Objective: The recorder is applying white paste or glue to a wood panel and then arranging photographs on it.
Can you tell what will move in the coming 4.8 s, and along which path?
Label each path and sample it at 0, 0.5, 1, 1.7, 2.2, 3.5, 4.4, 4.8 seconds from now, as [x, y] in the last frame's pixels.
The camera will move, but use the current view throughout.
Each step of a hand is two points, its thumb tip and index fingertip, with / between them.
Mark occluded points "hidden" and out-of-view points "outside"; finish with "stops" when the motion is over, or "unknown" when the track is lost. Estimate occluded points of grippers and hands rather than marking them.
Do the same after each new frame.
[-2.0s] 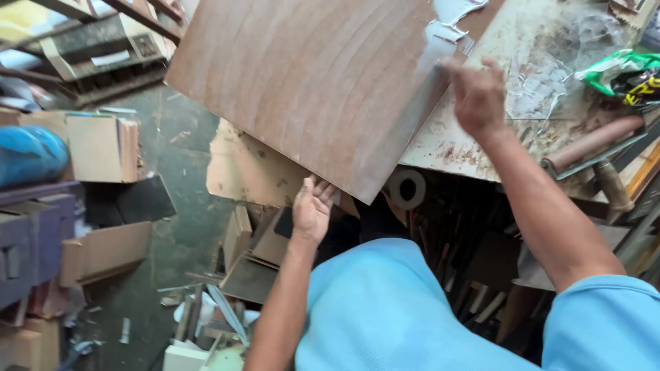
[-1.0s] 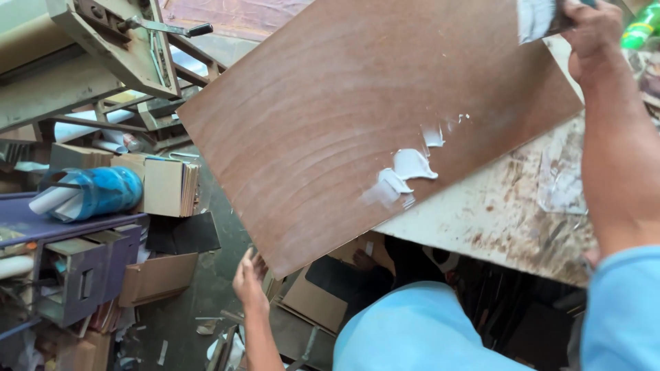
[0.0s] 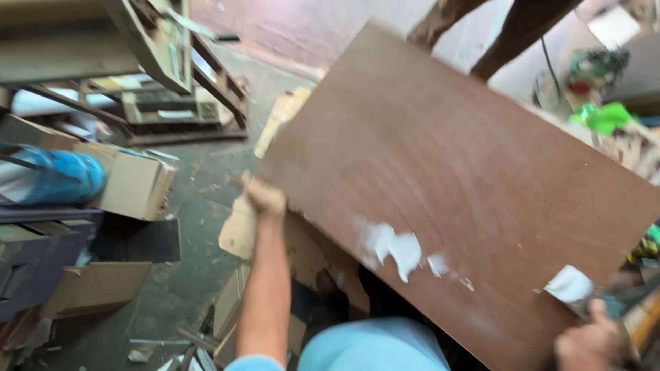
large brown wood panel: [449, 196] [418, 155] [398, 157] [351, 165] [346, 174] [346, 174] [346, 174] [375, 170]
small dark flat scraper: [583, 293] [440, 302] [413, 185] [329, 272] [320, 290] [316, 103] [350, 289] [338, 269]
left hand: [242, 178]/[249, 171] [298, 206]/[291, 197] [313, 289]/[319, 274] [314, 281]/[323, 270] [335, 305]/[335, 303] [349, 353]/[348, 356] [303, 315]/[318, 300] [279, 309]/[309, 279]
right hand: [597, 295]/[594, 289] [454, 298]/[441, 291] [417, 182]/[410, 182] [341, 252]/[321, 262] [341, 272]/[314, 273] [320, 108]/[309, 105] [361, 273]/[342, 273] [345, 268]/[335, 267]

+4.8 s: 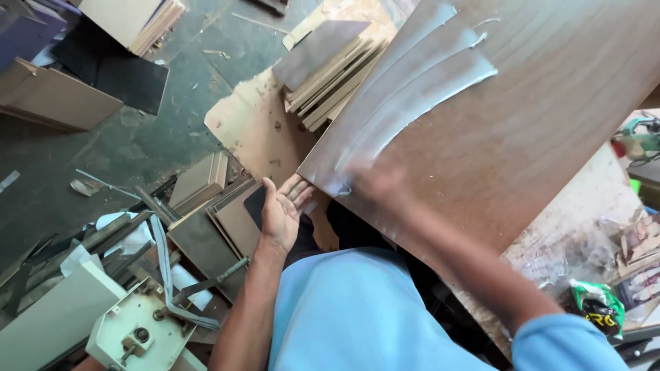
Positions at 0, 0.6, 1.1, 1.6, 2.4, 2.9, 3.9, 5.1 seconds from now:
large brown wood panel: [490, 93] [447, 87] stops
small dark flat scraper: [353, 173] [455, 106] [311, 175] [400, 82] [338, 219] [371, 143] [506, 55] [506, 112]
left hand: [262, 178]/[301, 170] [253, 167]/[276, 160] [315, 262]/[301, 250] [296, 249]/[298, 238] [269, 208]/[283, 204] [267, 144]/[305, 145] [256, 189]/[260, 190] [263, 236]/[260, 236]
right hand: [358, 177]/[353, 169] [454, 95]/[459, 89] [332, 185]/[314, 172] [405, 88]/[410, 85] [358, 207]/[345, 199] [376, 149]/[371, 139] [512, 56]/[511, 47] [491, 117]/[493, 127]

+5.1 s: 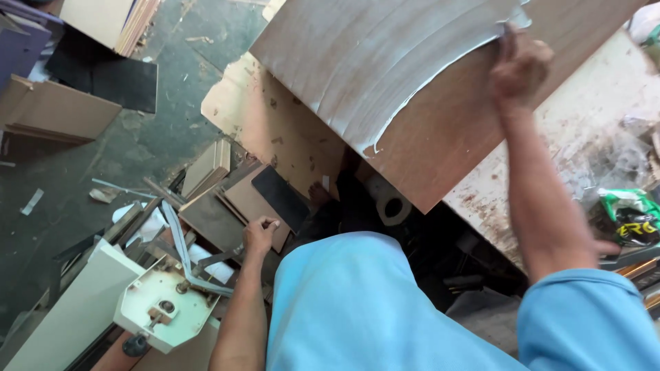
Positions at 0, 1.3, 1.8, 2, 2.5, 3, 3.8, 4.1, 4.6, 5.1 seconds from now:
small dark flat scraper: [506, 39] [397, 180] [426, 207] [538, 60] [389, 22] outside [489, 11] [388, 118] [371, 160] [485, 65]
left hand: [277, 221]/[275, 222] [276, 219]/[268, 221] [275, 215]/[272, 216] [279, 220]/[271, 222] [278, 226]/[278, 231] [285, 217]/[276, 221] [288, 215]/[279, 219] [284, 210]/[281, 223] [281, 208]/[274, 214] [276, 204]/[273, 207]
right hand: [489, 50]/[494, 61] [417, 178]/[410, 167] [443, 197]/[434, 185] [543, 57]/[541, 42] [384, 37]/[394, 22] outside [510, 3]/[510, 0] [373, 145]/[364, 138] [394, 159]/[374, 151] [489, 76]/[483, 60]

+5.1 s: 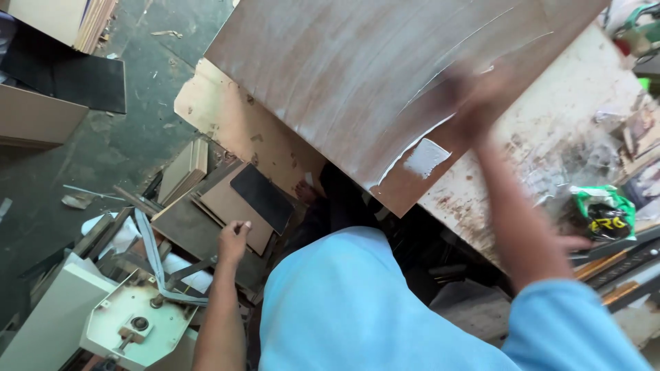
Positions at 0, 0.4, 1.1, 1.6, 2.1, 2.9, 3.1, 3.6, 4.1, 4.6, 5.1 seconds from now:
large brown wood panel: [397, 36] [397, 36] [397, 36] [397, 36] [397, 36] [397, 36] [397, 36] [397, 36] [397, 36] [397, 36] outside
small dark flat scraper: [450, 88] [485, 85] [451, 145] [477, 175] [437, 30] [341, 19] [289, 151] [399, 55] [515, 10] [400, 144] [444, 154]
left hand: [250, 223]/[247, 226] [249, 228]/[244, 229] [261, 196]/[280, 199] [269, 145]/[321, 148] [243, 166]/[240, 162] [246, 182]/[240, 177] [250, 180]/[244, 176] [246, 188]/[240, 186] [244, 190]/[241, 187] [256, 139]/[286, 140] [266, 129]/[314, 132]
right hand: [454, 98]/[447, 83] [479, 86]/[481, 89] [446, 147]/[443, 131] [477, 159]/[475, 145] [437, 52]/[438, 41] [332, 75]/[331, 69] [320, 147]/[314, 139] [405, 79]/[401, 75] [505, 15]/[502, 25] [394, 139]/[387, 127] [442, 143]/[440, 128]

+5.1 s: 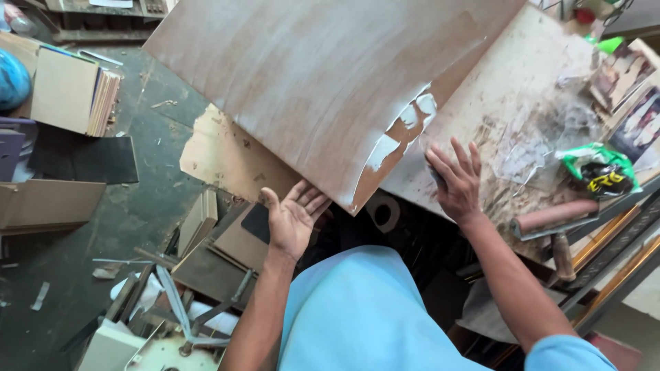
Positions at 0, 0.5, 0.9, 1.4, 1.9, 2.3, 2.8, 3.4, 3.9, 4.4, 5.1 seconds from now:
large brown wood panel: [340, 41] [334, 34] [344, 31] [344, 23] [337, 38] [351, 54] [410, 22] [423, 45] [402, 33] [385, 20] [385, 20]
small dark flat scraper: [436, 173] [487, 17] [342, 204] [447, 153] [402, 190] [366, 219] [480, 175] [461, 172] stops
left hand: [261, 188]/[311, 175] [259, 187]/[311, 174] [265, 178]/[321, 169] [264, 176]/[322, 168] [267, 180]/[322, 170] [283, 179]/[333, 175] [343, 199]/[369, 203] [170, 161]/[162, 150] [203, 124]/[209, 126] [137, 129]/[158, 132] [130, 174]/[129, 174]
right hand: [436, 159]/[430, 145] [490, 22]/[497, 30] [379, 206]/[359, 200] [456, 133]/[452, 116] unknown

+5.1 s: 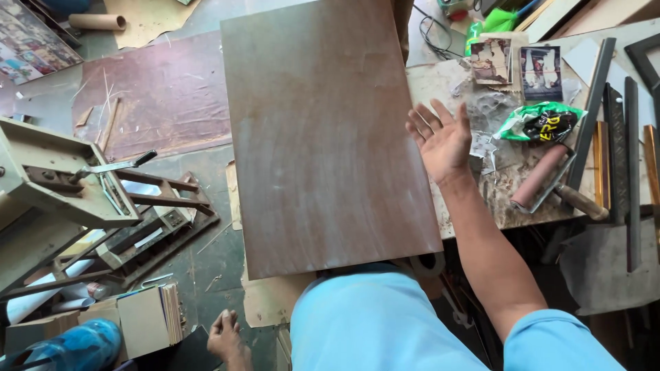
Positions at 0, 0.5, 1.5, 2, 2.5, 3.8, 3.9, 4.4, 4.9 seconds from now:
stack of old photographs: [492, 61] [492, 61] [492, 61] [478, 63] [461, 66] [401, 223] [402, 221] [414, 206] [411, 198]
single worn reddish photograph: hidden hidden hidden hidden hidden [337, 208] [343, 206] [356, 199] [342, 195]
left hand: [226, 311]/[226, 311] [228, 312]/[233, 316] [235, 289]/[240, 287] [257, 270]/[259, 268] [322, 227]/[323, 222] [322, 213]/[322, 212] [326, 212]/[326, 210] [339, 204]/[339, 205] [324, 200]/[325, 200]
right hand: [465, 105]/[431, 101] [506, 99]/[467, 94] [557, 103]/[519, 96] [571, 80]/[529, 80] [539, 43]/[505, 49] [393, 227]/[396, 217] [395, 225]/[396, 218] [415, 208]/[411, 208] [416, 198]/[412, 201]

